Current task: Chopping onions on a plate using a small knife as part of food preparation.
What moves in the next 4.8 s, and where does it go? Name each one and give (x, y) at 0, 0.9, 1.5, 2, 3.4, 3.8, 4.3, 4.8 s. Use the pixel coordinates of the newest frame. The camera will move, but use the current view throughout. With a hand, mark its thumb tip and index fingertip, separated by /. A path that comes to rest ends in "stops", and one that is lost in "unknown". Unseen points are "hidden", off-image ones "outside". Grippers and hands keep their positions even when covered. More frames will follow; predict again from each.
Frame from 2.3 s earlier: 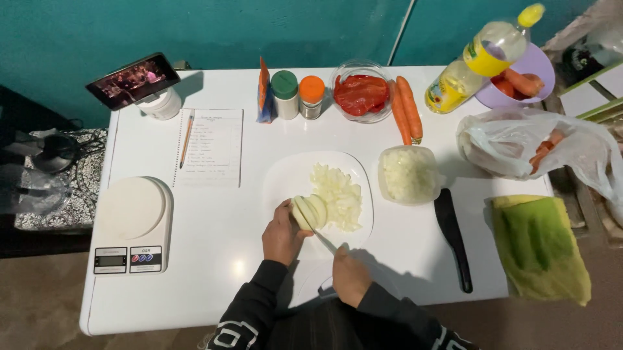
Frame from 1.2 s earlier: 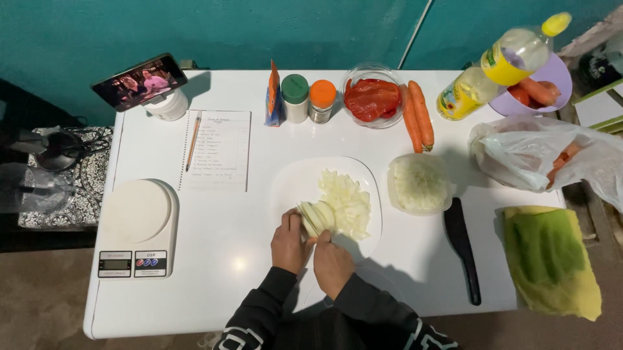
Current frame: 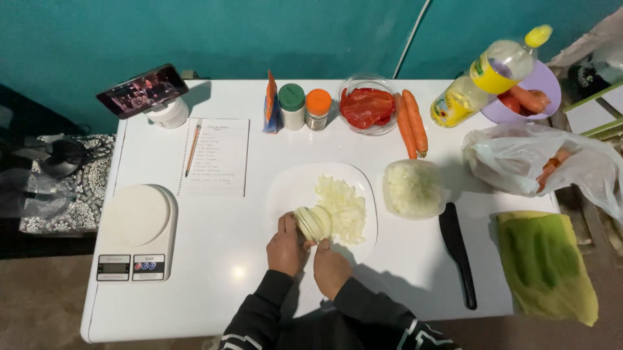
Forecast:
small blue-handled knife: (315, 239) (331, 253) (319, 241) (310, 233) (320, 243) (320, 245) (333, 251) (340, 257)
left hand: (315, 242)/(294, 219) (314, 240)/(295, 218) (315, 242)/(292, 216) (312, 239)/(291, 216) (310, 236)/(300, 208) (309, 237)/(299, 209) (310, 237)/(301, 208) (315, 239)/(289, 207)
right hand: (320, 256)/(327, 249) (345, 272)/(349, 267) (330, 264)/(333, 253) (311, 245)/(317, 245) (326, 258)/(329, 253) (325, 261)/(329, 259) (347, 269)/(350, 265) (357, 280)/(361, 260)

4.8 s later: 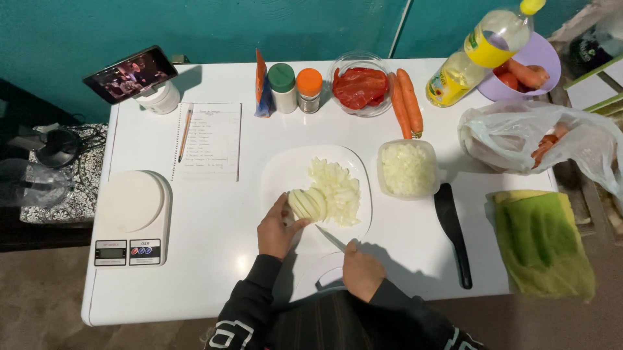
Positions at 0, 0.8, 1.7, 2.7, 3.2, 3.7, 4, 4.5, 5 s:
small blue-handled knife: (336, 242) (330, 238) (320, 229) (324, 208) (310, 192) (304, 194) (311, 201) (315, 206) (314, 216)
left hand: (309, 224)/(282, 193) (290, 220)/(282, 200) (290, 216)/(279, 198) (282, 205)/(275, 187) (283, 197)/(289, 175) (279, 217)/(276, 196) (298, 221)/(289, 208) (300, 219)/(295, 214) (303, 229)/(295, 225)
right hand: (353, 264)/(356, 245) (338, 257)/(346, 240) (330, 246)/(335, 233) (323, 229)/(338, 225) (307, 216)/(321, 207) (303, 215)/(317, 209) (311, 219)/(324, 216) (318, 227)/(329, 223) (315, 233)/(321, 230)

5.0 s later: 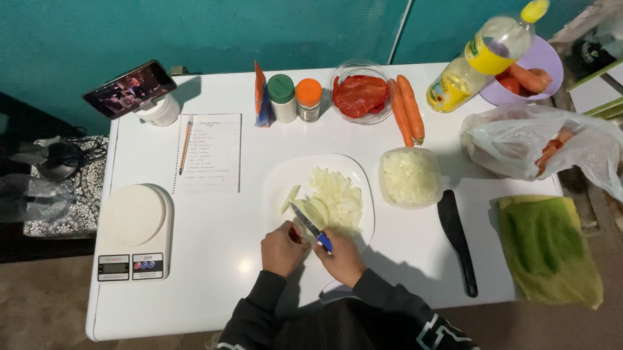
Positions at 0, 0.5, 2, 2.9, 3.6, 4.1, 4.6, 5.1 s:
small blue-handled knife: (312, 228) (349, 210) (353, 233) (326, 253) (315, 252) (314, 237) (345, 246) (356, 247)
left hand: (302, 241)/(294, 238) (326, 238)/(327, 230) (292, 229)/(290, 224) (275, 219)/(286, 196) (289, 202)/(281, 186) (291, 232)/(282, 213) (288, 220)/(294, 194) (302, 225)/(322, 205)
right hand: (314, 245)/(320, 243) (331, 235)/(330, 229) (362, 245)/(365, 240) (332, 263)/(330, 254) (323, 263)/(324, 255) (323, 252)/(325, 245) (353, 260)/(352, 250) (364, 260)/(366, 250)

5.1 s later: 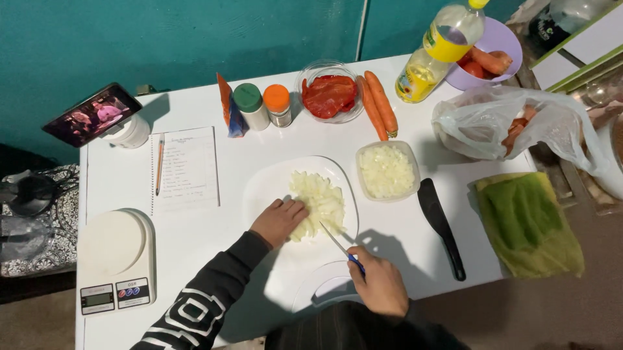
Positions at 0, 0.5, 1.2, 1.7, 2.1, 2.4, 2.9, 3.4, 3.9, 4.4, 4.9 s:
small blue-handled knife: (342, 249) (337, 254) (334, 257) (314, 223) (307, 224) (310, 226) (303, 224) (300, 225) (310, 235) (295, 222) (300, 233)
sliced onion half: (303, 225) (297, 229) (292, 232) (289, 224) stops
left hand: (287, 233)/(306, 211) (281, 241)/(304, 210) (278, 246)/(293, 218) (292, 244)/(284, 216) (296, 233)/(274, 204) (296, 232)/(278, 207) (297, 229)/(280, 210) (296, 227)/(281, 209) (296, 229)/(278, 210) (293, 231)/(279, 210) (293, 233)/(279, 210)
right hand: (350, 262)/(351, 251) (344, 267)/(343, 256) (340, 270)/(339, 262) (327, 239)/(319, 220) (318, 243)/(312, 223) (321, 244)/(315, 223) (320, 254)/(310, 226) (314, 248)/(307, 224) (326, 259)/(317, 234) (310, 247)/(300, 223) (317, 258)/(306, 232)

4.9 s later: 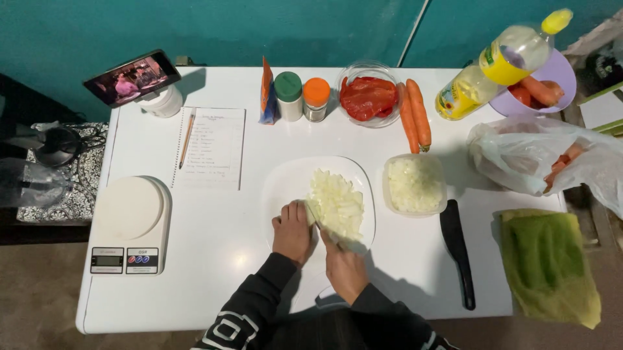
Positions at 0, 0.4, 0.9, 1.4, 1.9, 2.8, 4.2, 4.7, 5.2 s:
small blue-handled knife: (319, 227) (328, 234) (316, 228) (319, 230) (325, 235) (311, 227) (305, 229) (310, 233) (314, 232)
left hand: (312, 227)/(302, 201) (309, 231)/(296, 203) (306, 230)/(295, 203) (305, 229)/(294, 204) (308, 230)/(295, 205) (305, 233)/(290, 209) (302, 231)/(290, 209) (299, 233)/(290, 211) (305, 234)/(290, 211)
right hand: (332, 255)/(326, 228) (340, 260)/(334, 235) (323, 245)/(331, 239) (323, 246)/(333, 237) (337, 258)/(342, 247) (317, 241)/(321, 239) (311, 246)/(316, 240) (318, 251)/(324, 239) (323, 248)/(327, 241)

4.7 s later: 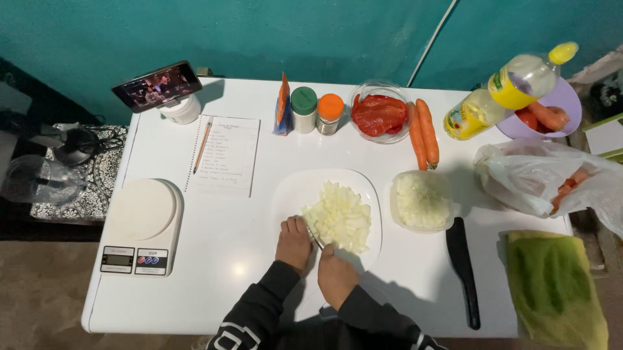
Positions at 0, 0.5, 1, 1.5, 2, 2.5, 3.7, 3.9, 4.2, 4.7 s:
small blue-handled knife: (318, 243) (322, 242) (331, 249) (326, 244) (319, 241) (330, 249) (351, 259) (348, 262) (352, 257) (339, 253)
sliced onion half: (309, 229) (309, 231) (308, 231) (309, 230) (309, 232) (309, 231) (308, 228) (309, 221) (307, 218) (307, 214)
left hand: (308, 242)/(299, 220) (313, 244)/(299, 220) (313, 241)/(299, 218) (312, 241)/(300, 218) (315, 244)/(301, 221) (315, 244)/(300, 219) (312, 241)/(300, 216) (310, 234)/(299, 211) (310, 230)/(299, 205) (309, 228)/(298, 201)
right hand: (326, 262)/(332, 250) (330, 258)/(335, 252) (344, 267)/(348, 259) (337, 260)/(339, 258) (330, 254)/(332, 255) (345, 272)/(347, 269) (370, 285)/(371, 266) (363, 286)/(366, 274) (368, 283)/(369, 274) (354, 277)/(356, 258)

